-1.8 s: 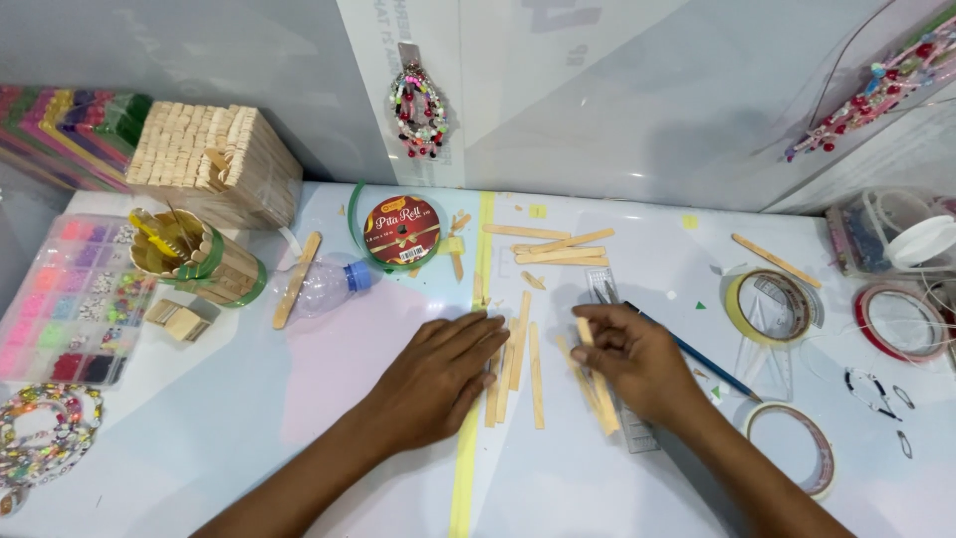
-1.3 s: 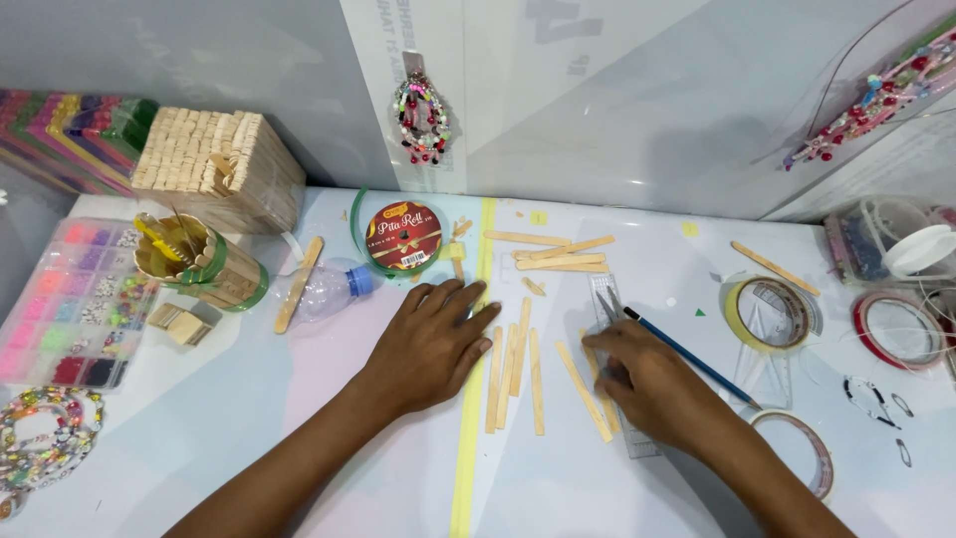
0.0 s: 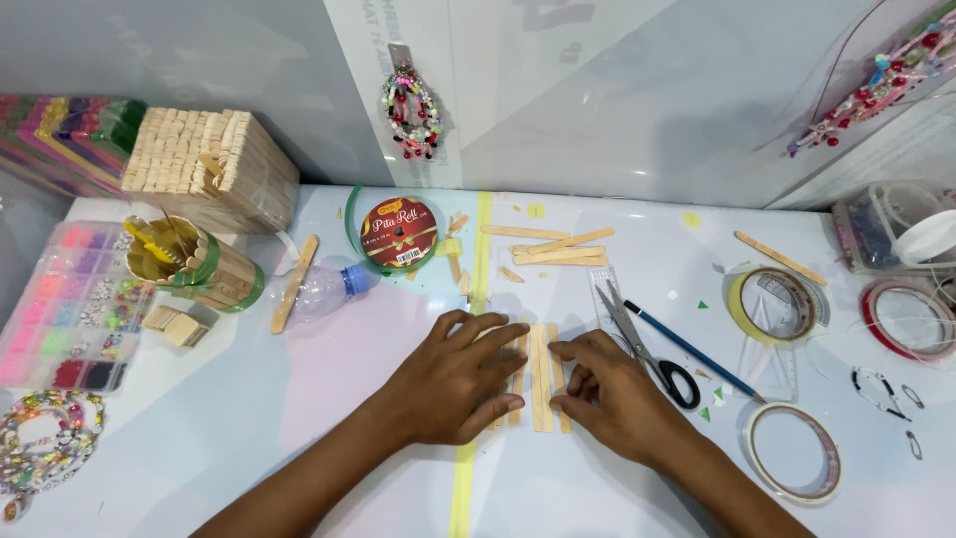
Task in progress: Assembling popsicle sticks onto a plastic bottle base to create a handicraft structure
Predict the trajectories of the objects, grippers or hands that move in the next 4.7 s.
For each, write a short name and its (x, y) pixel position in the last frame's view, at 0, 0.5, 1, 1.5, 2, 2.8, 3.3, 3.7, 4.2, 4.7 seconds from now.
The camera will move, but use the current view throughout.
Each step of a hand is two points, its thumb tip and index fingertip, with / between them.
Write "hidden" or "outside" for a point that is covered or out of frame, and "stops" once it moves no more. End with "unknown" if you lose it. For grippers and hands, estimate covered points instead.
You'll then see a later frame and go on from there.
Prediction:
left hand: (521, 400)/(516, 365) (506, 412)/(511, 349) (516, 415)/(520, 354) (520, 414)/(530, 362) (524, 395)/(529, 329) (525, 388)/(534, 327) (518, 408)/(524, 332) (518, 409)/(526, 333) (506, 348)/(514, 303) (500, 341)/(512, 304)
right hand: (555, 402)/(549, 351) (559, 420)/(546, 345) (554, 423)/(545, 348) (553, 414)/(539, 360) (552, 416)/(538, 366) (551, 417)/(537, 366) (554, 419)/(543, 356) (551, 422)/(542, 347) (586, 289)/(570, 262) (583, 253)/(585, 249)

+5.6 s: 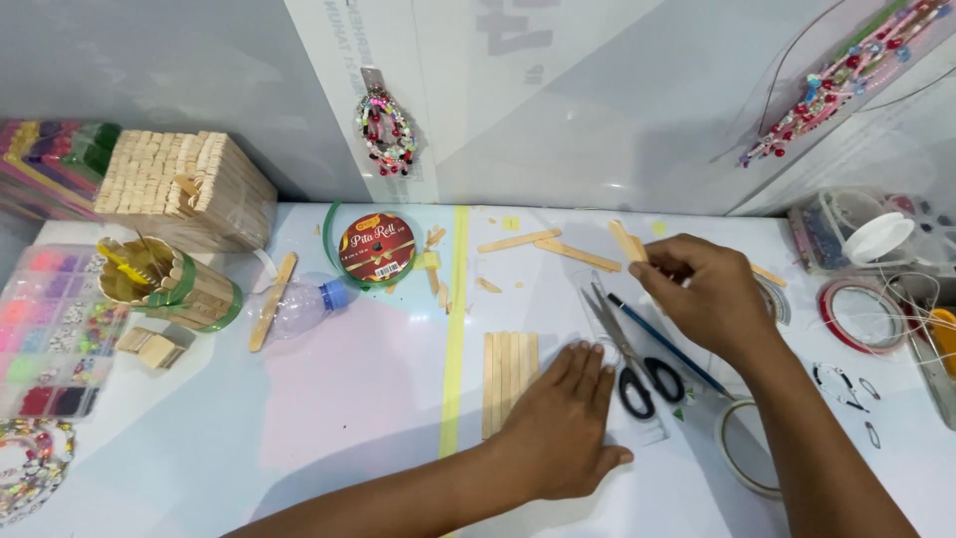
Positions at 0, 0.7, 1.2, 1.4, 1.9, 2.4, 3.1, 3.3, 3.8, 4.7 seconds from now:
wooden popsicle stick: (624, 244) (606, 337) (579, 373) (579, 373) (551, 379) stops
wooden popsicle stick: (638, 251) (617, 355) (607, 388) (614, 376) hidden hidden hidden hidden hidden (586, 369)
black-handled scissors: (630, 356) (672, 331) stops
blue pencil: (666, 344) (700, 331) stops
clear plastic ruler: (623, 366) hidden hidden hidden (648, 316) stops
left hand: (632, 457)/(609, 367) (594, 459)/(580, 432) (492, 356)/(500, 343) (483, 338)/(494, 320) (495, 359)/(504, 327) (526, 422)/(533, 383) (526, 423)/(534, 384) (525, 424)/(534, 387) (526, 426)/(533, 382) (536, 438)/(545, 391)
right hand: (637, 268)/(639, 268) (602, 336)/(612, 346) (595, 359)/(596, 366) (610, 346)/(606, 353) (561, 366)/(542, 343) (550, 410)/(537, 344) (547, 426)/(538, 347) (543, 422)/(537, 346) (542, 422)/(536, 346) (585, 372)/(601, 362)

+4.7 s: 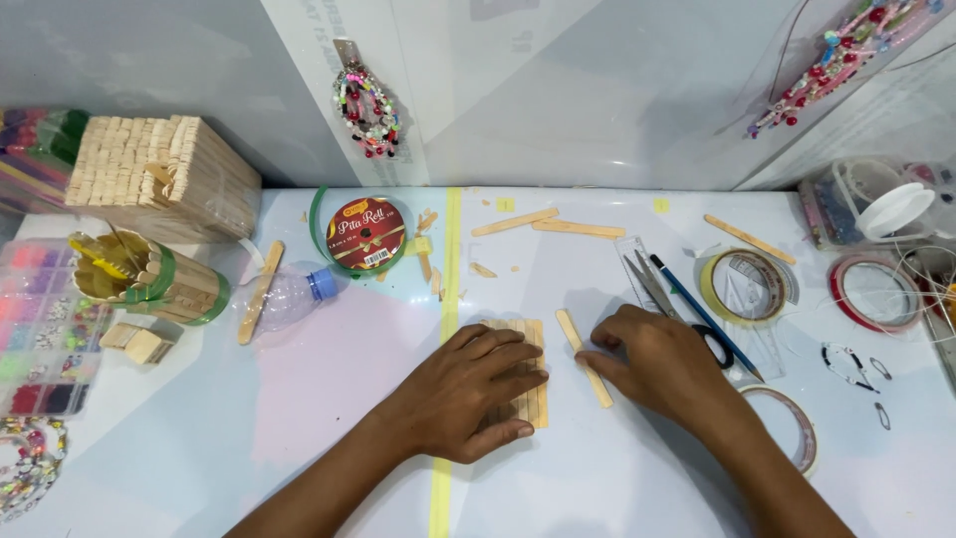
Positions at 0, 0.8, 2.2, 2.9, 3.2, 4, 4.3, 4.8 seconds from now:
wooden popsicle stick: (584, 357) (574, 373) (550, 371) stops
wooden popsicle stick: hidden (580, 316) hidden (587, 364) (570, 366) (560, 371) stops
left hand: (532, 430)/(542, 381) (534, 433)/(540, 381) (533, 435)/(546, 381) (535, 436)/(542, 382) (533, 436)/(543, 379) (517, 414)/(544, 379) stops
right hand: (584, 359)/(601, 348) (565, 376)/(575, 364) (551, 402)/(542, 311) (581, 374)/(590, 351) (575, 369)/(569, 337) (564, 391)/(553, 330) (590, 347)/(582, 304) (595, 232)/(590, 224)

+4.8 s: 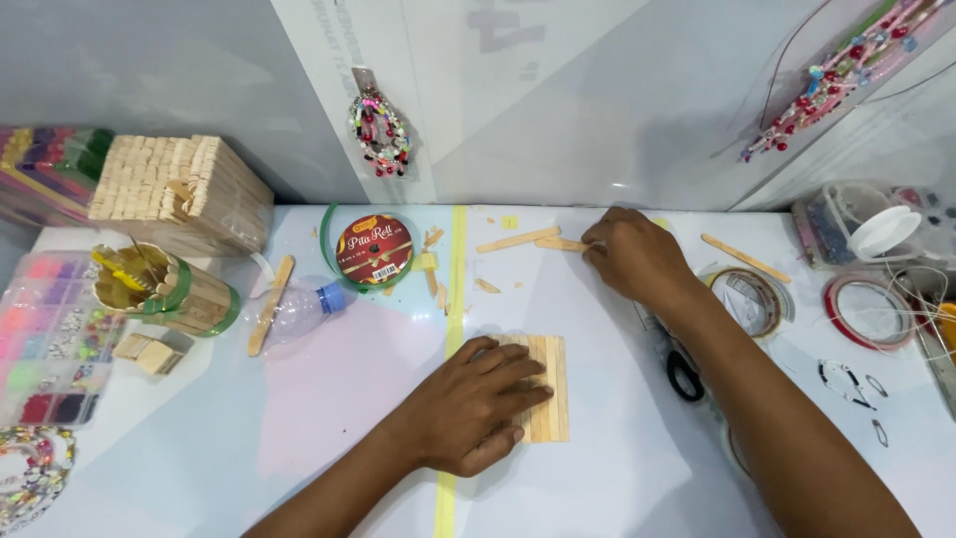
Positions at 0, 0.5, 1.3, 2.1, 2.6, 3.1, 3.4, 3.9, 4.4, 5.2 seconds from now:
wooden popsicle stick: (568, 245) (598, 286) (584, 377) (574, 390) stops
wooden popsicle stick: hidden (579, 245) (579, 245) (579, 245) (579, 245) (579, 245) (579, 245) (567, 257) (606, 332) (598, 386)
right hand: (594, 250)/(589, 242) (600, 294)/(602, 281) (592, 405)/(578, 353) (577, 420)/(571, 365) (576, 416)/(568, 364) (576, 415)/(568, 358) (596, 361)/(590, 323) (591, 254)/(587, 258) (608, 349)/(610, 341) (603, 415)/(593, 342)

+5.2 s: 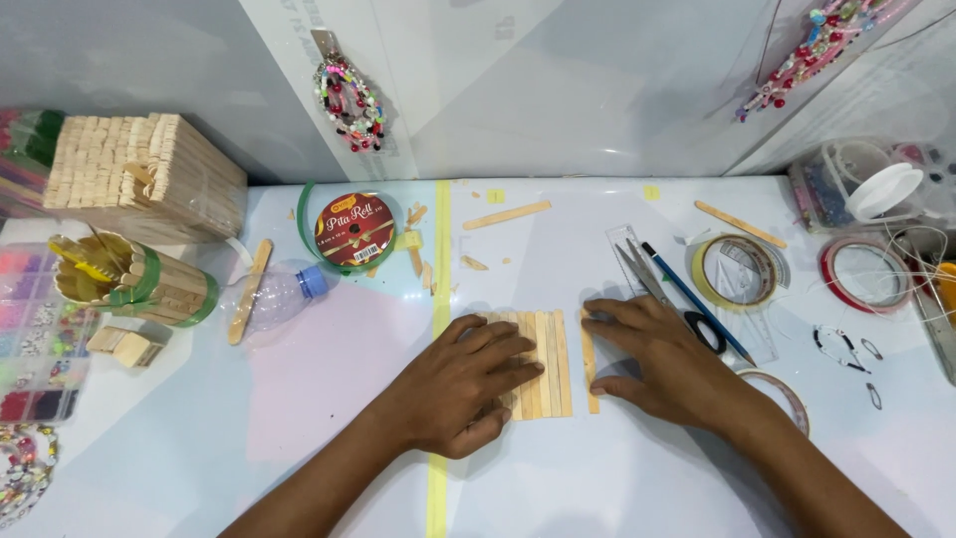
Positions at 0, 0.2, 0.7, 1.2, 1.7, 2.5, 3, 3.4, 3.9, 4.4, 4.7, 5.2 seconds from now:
wooden popsicle stick: (590, 362) (583, 364) (578, 364) (569, 377) stops
wooden popsicle stick: (506, 215) (506, 215) (506, 215) (506, 215) (499, 224) (597, 354) (590, 362) (584, 362) (586, 364) (583, 364) stops
left hand: (502, 410)/(536, 374) (502, 410)/(538, 372) (504, 412)/(537, 373) (500, 414)/(535, 374) (500, 413)/(534, 374) (499, 412)/(534, 372) (500, 412)/(535, 372) (501, 414)/(536, 374) (503, 418)/(538, 375) (416, 328)/(450, 285) (440, 361)/(464, 339) (463, 402)/(483, 377)
right hand: (596, 391)/(584, 317) (588, 397)/(576, 322) (582, 394)/(570, 322) (587, 318)/(580, 280) (525, 219)/(517, 217) (607, 356)/(614, 347) (594, 394)/(586, 318) (589, 396)/(582, 310) (593, 389)/(588, 303) (641, 341)/(644, 270) (635, 341)/(635, 275) (587, 380)/(570, 344)

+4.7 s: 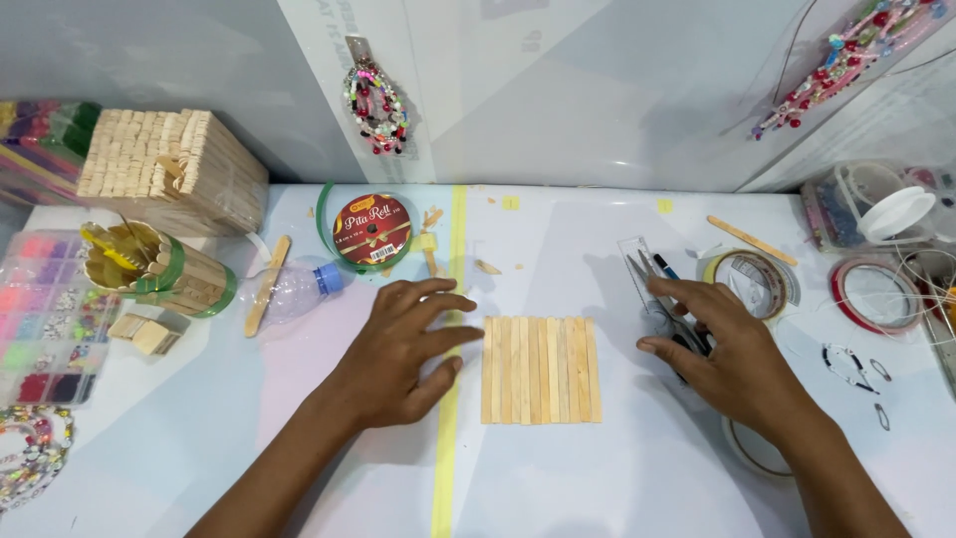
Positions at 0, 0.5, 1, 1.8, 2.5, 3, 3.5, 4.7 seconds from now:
wooden popsicle stick: (487, 369) (484, 371) (458, 408) stops
wooden popsicle stick: (595, 369) (594, 370) (565, 421) stops
wooden popsicle stick: hidden hidden hidden (440, 292) (509, 288) (542, 301) (501, 310) (570, 288)
white tape roll: (768, 432) (768, 432) (768, 432) (768, 432) (753, 399) (742, 375) (544, 259) (620, 303)
left hand: (456, 359)/(480, 339) (477, 401)/(497, 378) (479, 375)/(478, 308) (409, 336)/(428, 308) (490, 325)/(498, 295) (521, 324)/(537, 299) (479, 319)/(469, 332) (292, 280)/(245, 247)
right hand: (647, 349)/(649, 284) (598, 386)/(583, 349) (605, 368)/(596, 327) (698, 291)/(698, 277) unknown

